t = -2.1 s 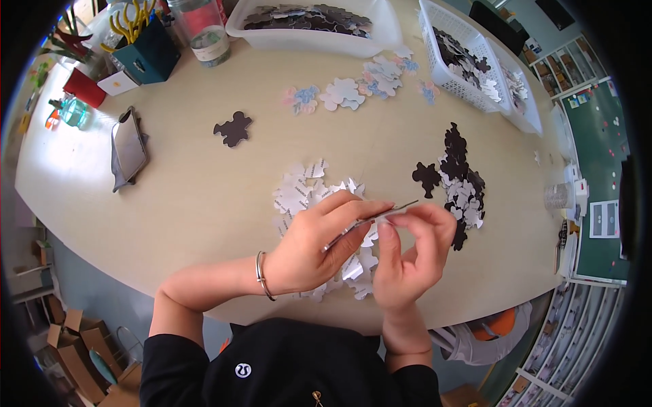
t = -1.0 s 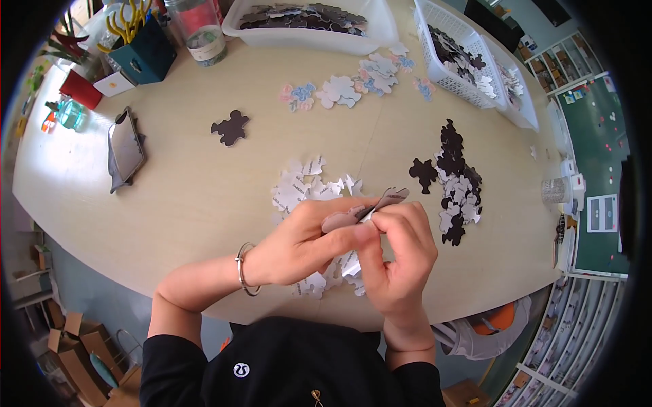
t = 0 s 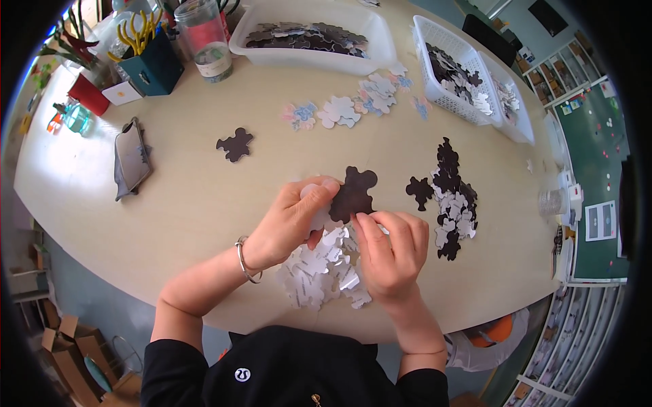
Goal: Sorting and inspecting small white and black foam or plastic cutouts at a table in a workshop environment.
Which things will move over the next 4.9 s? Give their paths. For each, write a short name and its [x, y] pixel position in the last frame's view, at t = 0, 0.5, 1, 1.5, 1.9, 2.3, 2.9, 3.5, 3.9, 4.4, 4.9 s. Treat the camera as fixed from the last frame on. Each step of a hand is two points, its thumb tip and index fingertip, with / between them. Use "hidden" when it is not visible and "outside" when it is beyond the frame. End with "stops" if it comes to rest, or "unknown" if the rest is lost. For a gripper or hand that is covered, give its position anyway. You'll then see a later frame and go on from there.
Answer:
black flower-shaped cutout: [352, 194] [420, 179] [361, 216] [356, 215] [355, 215] [354, 215] [353, 218] [351, 218] [349, 221] stops
floral cutout with white back: [319, 207] [335, 204] [340, 188] [340, 196] [342, 196] [345, 202] [345, 205] [344, 205] [348, 206] [354, 206] [362, 206]
left hand: [333, 181]/[343, 205] [317, 172]/[360, 183] [362, 230]/[370, 181] [364, 231]/[370, 181] [363, 229]/[370, 183] [359, 222]/[369, 187] [356, 227]/[363, 196] [352, 228]/[360, 196] [335, 211]/[352, 175] [334, 217]/[357, 182] [327, 215]/[354, 183]
right hand: [364, 225]/[366, 214] [425, 198]/[430, 194] [378, 233]/[375, 227] [377, 233]/[371, 225] [374, 234]/[369, 226] [372, 234]/[367, 227] [373, 234]/[366, 229] [371, 237]/[366, 230] [364, 239]/[364, 231] [361, 244]/[364, 233] [357, 242]/[361, 238]

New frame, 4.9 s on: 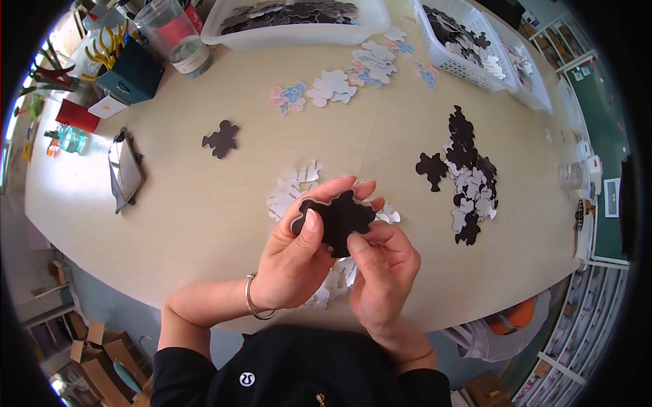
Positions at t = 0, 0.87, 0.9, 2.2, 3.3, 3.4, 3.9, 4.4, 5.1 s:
black flower-shaped cutout: [338, 220] [334, 215] [334, 215] [333, 205] [241, 10] hidden hidden hidden hidden
floral cutout with white back: [337, 218] [332, 214] [333, 214] [332, 206] [241, 10] [253, 8] [260, 9] stops
black flower-shaped cutout: [431, 169] [431, 169] [431, 169] [431, 169] [431, 169] [431, 169] [431, 169] [438, 169] [378, 222]
floral cutout with white back: [330, 88] [330, 88] [330, 88] [330, 88] [322, 92] [320, 95] [342, 174] [341, 207] [341, 230]
white backing paper: hidden hidden hidden hidden hidden hidden hidden [437, 167] [377, 220]
left hand: [311, 217]/[345, 173] [305, 205]/[342, 168] [305, 204]/[342, 167] [328, 182]/[323, 210] [258, 5]/[251, 8] [259, 10]/[245, 7] [339, 149]/[364, 155] [361, 211]/[370, 188] [366, 231]/[370, 217]
right hand: [356, 241]/[360, 235] [348, 238]/[353, 236] [347, 238]/[353, 236] [346, 219]/[354, 240] [331, 97]/[329, 71] [330, 103]/[330, 74] [384, 151]/[385, 137] [440, 158]/[441, 160] [408, 219]/[392, 226]

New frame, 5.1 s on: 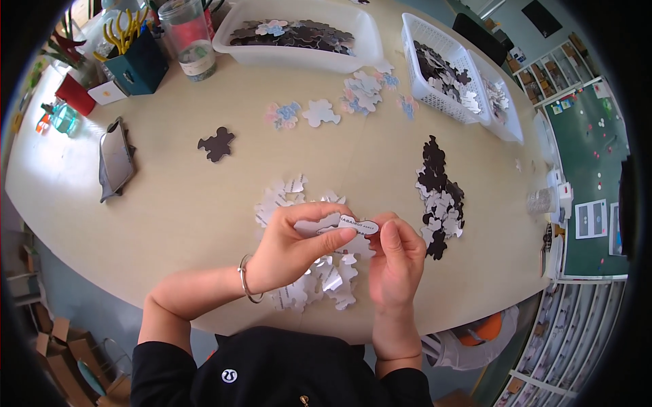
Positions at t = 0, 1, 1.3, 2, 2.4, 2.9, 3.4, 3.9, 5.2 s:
black flower-shaped cutout: [359, 227] [352, 245] [356, 247] [356, 244] [355, 242] [354, 236] [349, 227] [354, 225] [378, 226]
floral cutout with white back: [328, 230] [317, 253] hidden hidden hidden hidden hidden [317, 224] [312, 190]
left hand: [348, 234]/[351, 223] [333, 250]/[344, 238] [325, 252]/[344, 241] [328, 253]/[346, 240] [324, 254]/[346, 239] [321, 249]/[344, 232] [321, 243]/[345, 228] [343, 227]/[349, 220] [311, 168]/[340, 175]
right hand: [385, 225]/[371, 231] [371, 253]/[371, 235] [341, 259]/[346, 255] [345, 258]/[345, 256] unknown

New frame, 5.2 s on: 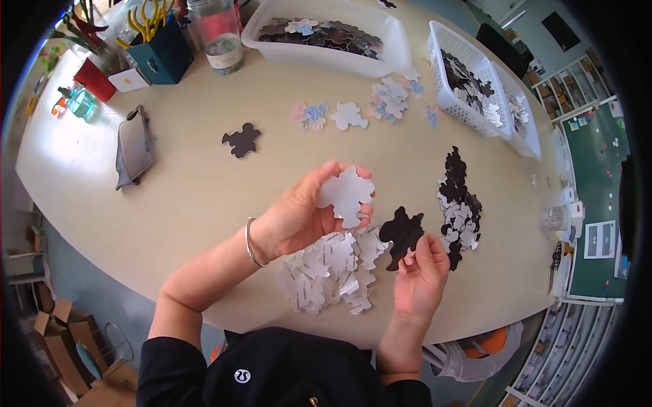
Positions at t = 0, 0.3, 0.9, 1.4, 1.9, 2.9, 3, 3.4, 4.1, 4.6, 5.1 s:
black flower-shaped cutout: [401, 234] [381, 236] [366, 234] [365, 235] [365, 234] [367, 236] [367, 237] [365, 235] [363, 233] [375, 236] [364, 233]
floral cutout with white back: [346, 195] [356, 215] [357, 221] [361, 227] [364, 228] [367, 233] [366, 233] [366, 233] [365, 231] [378, 235] [367, 233]
left hand: [343, 172]/[371, 181] [345, 173]/[387, 195] [341, 177]/[389, 210] [343, 181]/[389, 210] [346, 183]/[392, 212] [374, 221]/[392, 214] [371, 220]/[390, 215] [370, 212]/[389, 211] [368, 209]/[387, 209] [369, 213]/[396, 213] [370, 217]/[384, 213]
right hand: [417, 238]/[415, 236] [407, 238]/[406, 237] [394, 238]/[390, 236] [393, 238]/[389, 236] [393, 238]/[389, 236] [391, 238]/[387, 239] [391, 238]/[388, 241] [387, 237]/[388, 242] [378, 239]/[387, 243] [356, 262]/[409, 242] [392, 224]/[382, 247]

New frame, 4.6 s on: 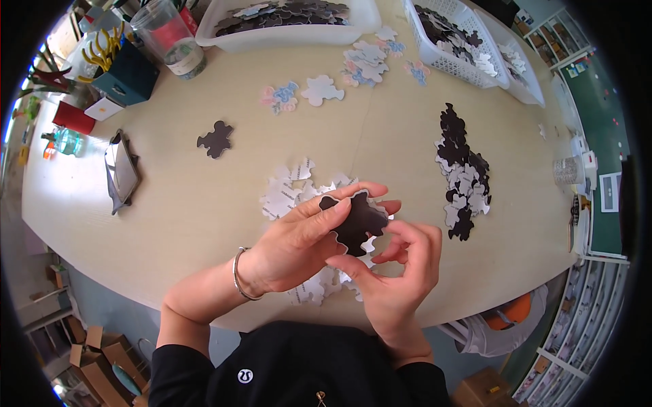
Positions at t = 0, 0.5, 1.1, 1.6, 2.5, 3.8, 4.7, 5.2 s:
black flower-shaped cutout: [356, 220] [345, 217] [357, 202] [294, 103] hidden hidden hidden hidden
floral cutout with white back: [356, 219] [345, 215] [357, 201] [294, 103] [248, 11] stops
floral cutout with white back: [322, 90] [322, 90] [322, 90] [322, 90] [333, 164] [341, 219] hidden hidden
black flower-shaped cutout: hidden hidden hidden hidden hidden [373, 200] [375, 227] [378, 228]
left hand: [341, 195]/[379, 189] [346, 199]/[365, 191] [343, 192]/[340, 193] [277, 91]/[296, 106] [327, 145]/[345, 139] [352, 220]/[361, 196] [347, 256]/[372, 217] [346, 260]/[371, 217]
right hand: [342, 250]/[399, 221] [374, 203]/[371, 228] [342, 211]/[345, 223] [343, 160]/[345, 169] [362, 137]/[360, 132] [371, 223]/[393, 219] [359, 245]/[367, 242] [362, 250]/[367, 245]

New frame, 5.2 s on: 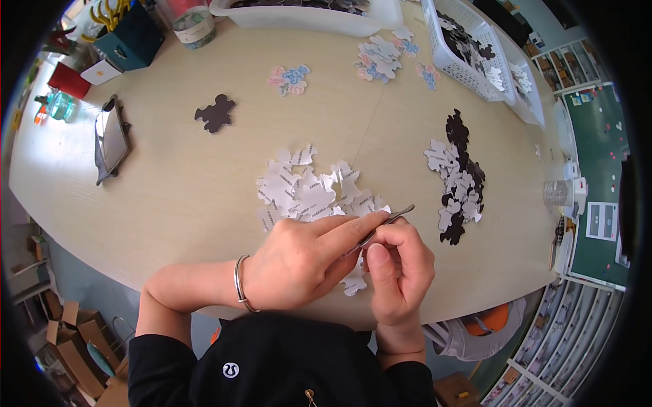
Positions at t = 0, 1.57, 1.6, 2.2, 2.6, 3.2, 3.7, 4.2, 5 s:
floral cutout with white back: hidden [329, 216] [327, 213] [306, 191] [336, 186] [348, 200] [348, 205] [349, 209] [350, 211]
black flower-shaped cutout: [384, 224] [373, 211] [371, 211] [361, 194] [440, 198] [357, 215] stops
left hand: [346, 254]/[378, 212] [357, 214]/[367, 215] [354, 209]/[365, 211] [332, 168]/[345, 182] [316, 136]/[374, 169] [308, 140]/[386, 175] unknown
right hand: [366, 246]/[371, 241] [373, 235]/[371, 236] [382, 238]/[379, 239] [393, 219]/[398, 218] [436, 219]/[450, 216] [383, 227]/[384, 218] [381, 226]/[380, 219] stops

